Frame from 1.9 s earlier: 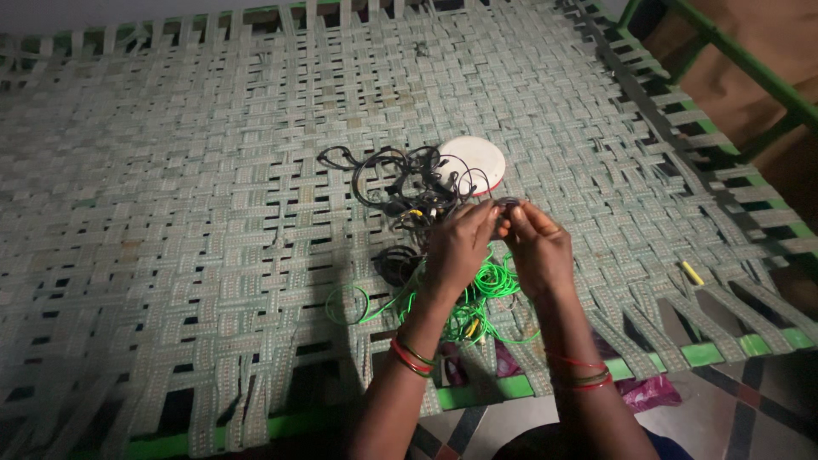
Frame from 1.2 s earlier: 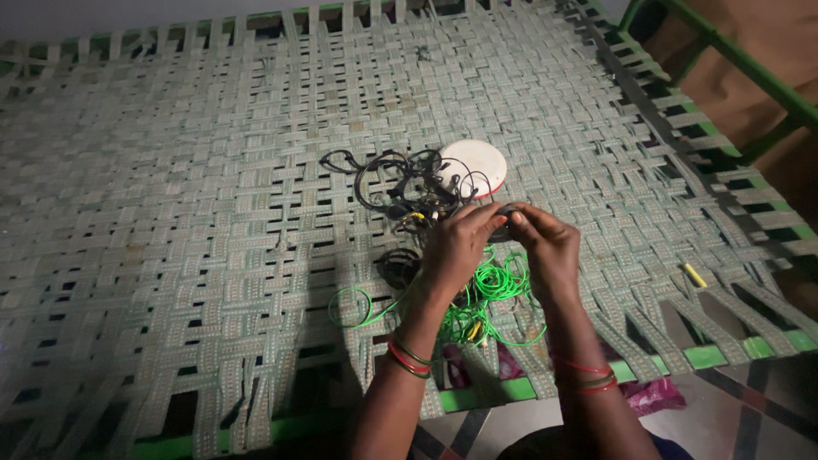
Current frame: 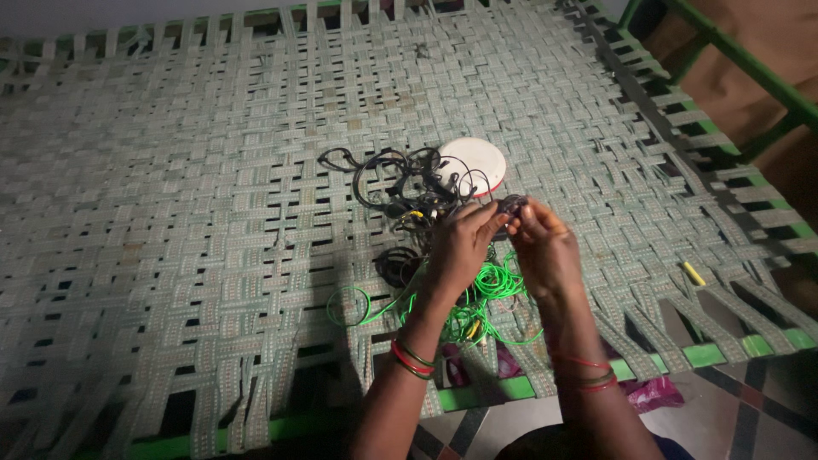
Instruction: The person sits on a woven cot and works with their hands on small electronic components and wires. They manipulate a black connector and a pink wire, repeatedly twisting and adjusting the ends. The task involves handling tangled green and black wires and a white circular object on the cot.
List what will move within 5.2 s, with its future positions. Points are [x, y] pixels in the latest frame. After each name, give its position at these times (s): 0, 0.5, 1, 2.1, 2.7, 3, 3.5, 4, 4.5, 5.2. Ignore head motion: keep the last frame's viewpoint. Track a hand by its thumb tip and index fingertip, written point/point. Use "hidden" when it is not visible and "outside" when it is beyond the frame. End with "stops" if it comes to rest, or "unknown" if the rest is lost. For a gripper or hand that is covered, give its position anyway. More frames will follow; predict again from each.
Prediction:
small coiled black cable: [511, 206] [505, 213] [507, 213] [513, 213] [500, 214] [504, 219] [510, 210] [498, 219] stops
left hand: [504, 217]/[497, 203] [490, 213]/[489, 205] [494, 212]/[492, 210] [495, 217]/[492, 211] [486, 214]/[486, 212] [493, 219]/[495, 209] [503, 216]/[501, 205] [482, 223]/[490, 213] [493, 209]/[494, 206] [486, 212]/[487, 209]
right hand: [528, 209]/[520, 200] [513, 218]/[511, 200] [521, 215]/[517, 206] [530, 210]/[525, 202] [514, 217]/[511, 203] [513, 217]/[508, 207] [524, 210]/[518, 202] [502, 225]/[501, 208] [511, 216]/[506, 209] [506, 216]/[502, 212]

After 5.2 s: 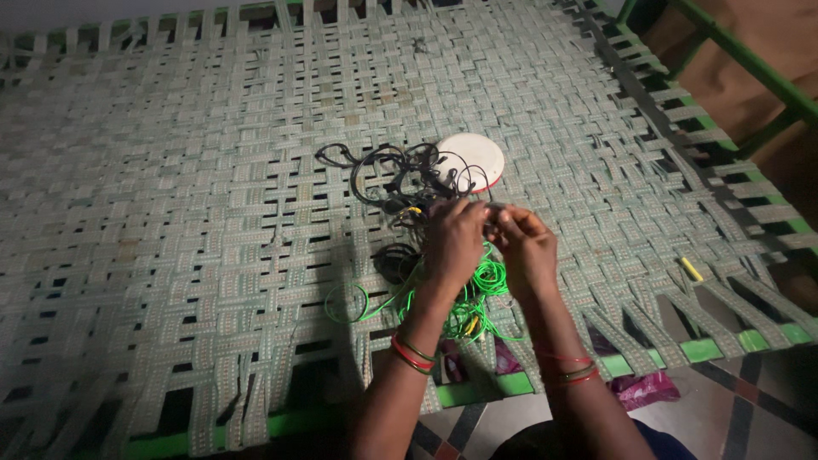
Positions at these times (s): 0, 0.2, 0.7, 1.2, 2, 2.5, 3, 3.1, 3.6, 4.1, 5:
right hand: [504, 214]/[500, 210] [498, 221]/[494, 208] [513, 215]/[511, 205] [499, 218]/[499, 202] [503, 216]/[497, 209] [510, 228]/[501, 203] [499, 220]/[497, 208] [495, 229]/[501, 204] [501, 229]/[490, 209] [508, 212]/[505, 209] [509, 215]/[502, 218]

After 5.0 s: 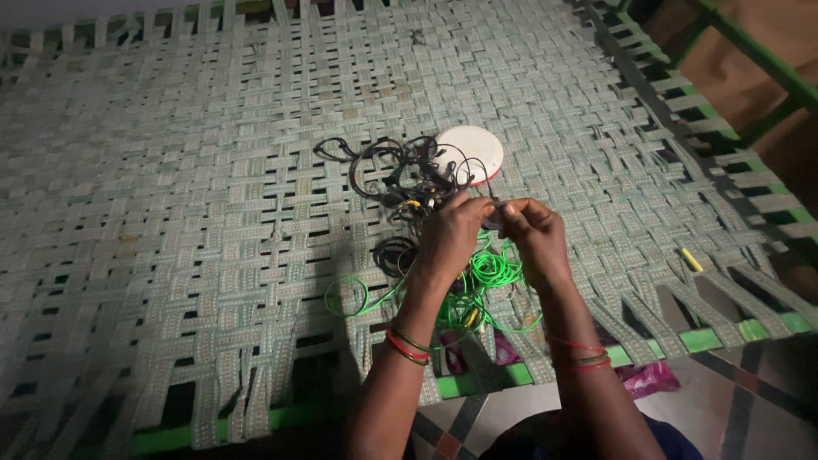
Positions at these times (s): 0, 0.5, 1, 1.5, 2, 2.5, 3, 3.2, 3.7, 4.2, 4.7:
left hand: [487, 209]/[487, 204] [474, 217]/[484, 215] [470, 214]/[478, 213] [480, 210]/[486, 202] [483, 201]/[478, 202] stops
right hand: [506, 209]/[500, 213] [509, 214]/[503, 218] [489, 220]/[485, 209] [518, 203]/[516, 200] [507, 209]/[505, 207] [505, 208]/[503, 209] [498, 212]/[494, 205] [514, 205]/[510, 201] [500, 209]/[496, 211] [502, 208]/[499, 205] [508, 208]/[501, 209]

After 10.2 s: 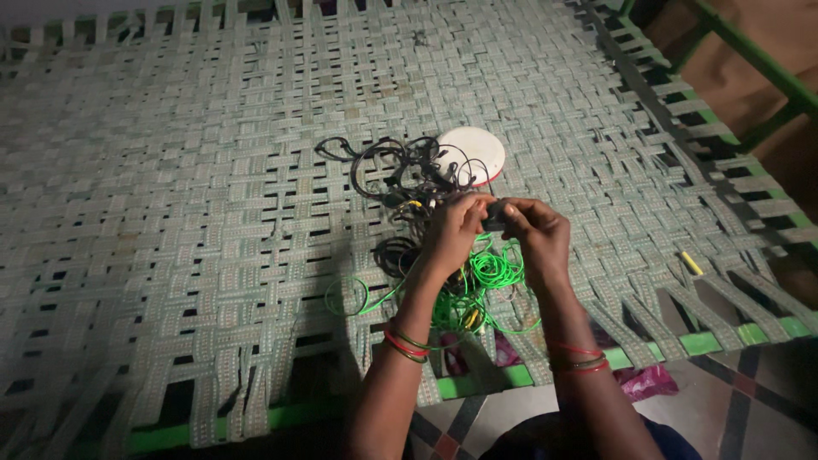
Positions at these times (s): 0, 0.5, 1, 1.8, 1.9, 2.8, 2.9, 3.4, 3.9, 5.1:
small coiled black cable: [500, 210] [505, 206] [509, 206] [516, 203] [516, 203] [489, 214] [489, 214] [501, 210] [495, 213] [504, 210]
left hand: [482, 202]/[492, 199] [469, 193]/[473, 196] [456, 191]/[456, 194] [481, 196]/[485, 191] [498, 210]/[491, 196] [481, 213]/[478, 213] [484, 211]/[479, 215] [497, 213]/[492, 208] [489, 214]/[487, 212] [492, 213]/[495, 203]
right hand: [507, 208]/[503, 204] [518, 204]/[512, 203] [520, 204]/[515, 203] [531, 200]/[526, 200] [532, 199]/[525, 201] [498, 223]/[484, 200] [498, 221]/[486, 201] [509, 211]/[508, 204] [502, 219]/[497, 204] [507, 211]/[506, 203]

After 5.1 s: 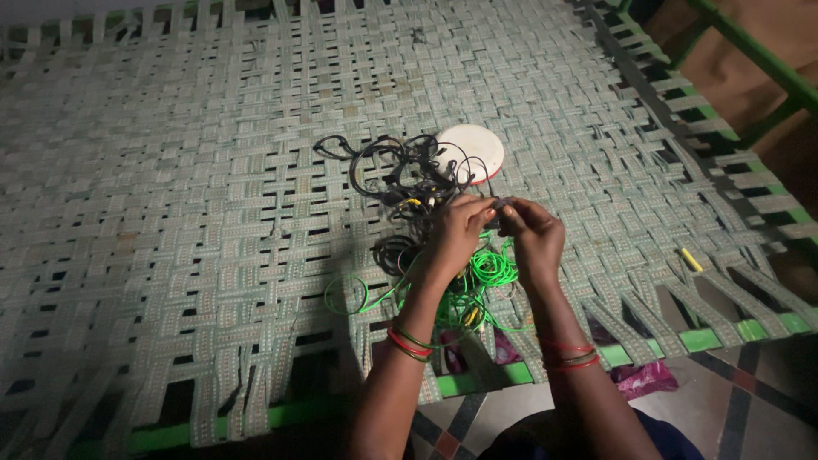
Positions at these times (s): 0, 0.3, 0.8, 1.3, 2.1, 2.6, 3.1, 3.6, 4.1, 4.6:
small coiled black cable: [502, 208] [497, 205] [489, 209] [499, 218] [621, 246] [627, 236] [622, 240] stops
tangled green wire: [469, 285] [469, 285] [469, 285] [469, 285] [469, 285] [464, 273] [460, 273] [458, 278] [442, 271] [439, 278]
left hand: [490, 211]/[493, 201] [490, 206]/[493, 200] [476, 205]/[487, 198] [482, 216]/[488, 208] [491, 231]/[493, 226] [519, 276]/[522, 263] [490, 265]/[496, 246] [466, 227]/[458, 217] [424, 206]/[416, 200] [416, 205]/[408, 191]
right hand: [506, 209]/[505, 201] [503, 211]/[497, 207] [491, 218]/[489, 211] [506, 220]/[505, 217] [626, 237]/[643, 244] [618, 235]/[630, 230] [531, 245]/[524, 242] [499, 268]/[496, 267] [493, 260]/[494, 253] [477, 274]/[494, 280]

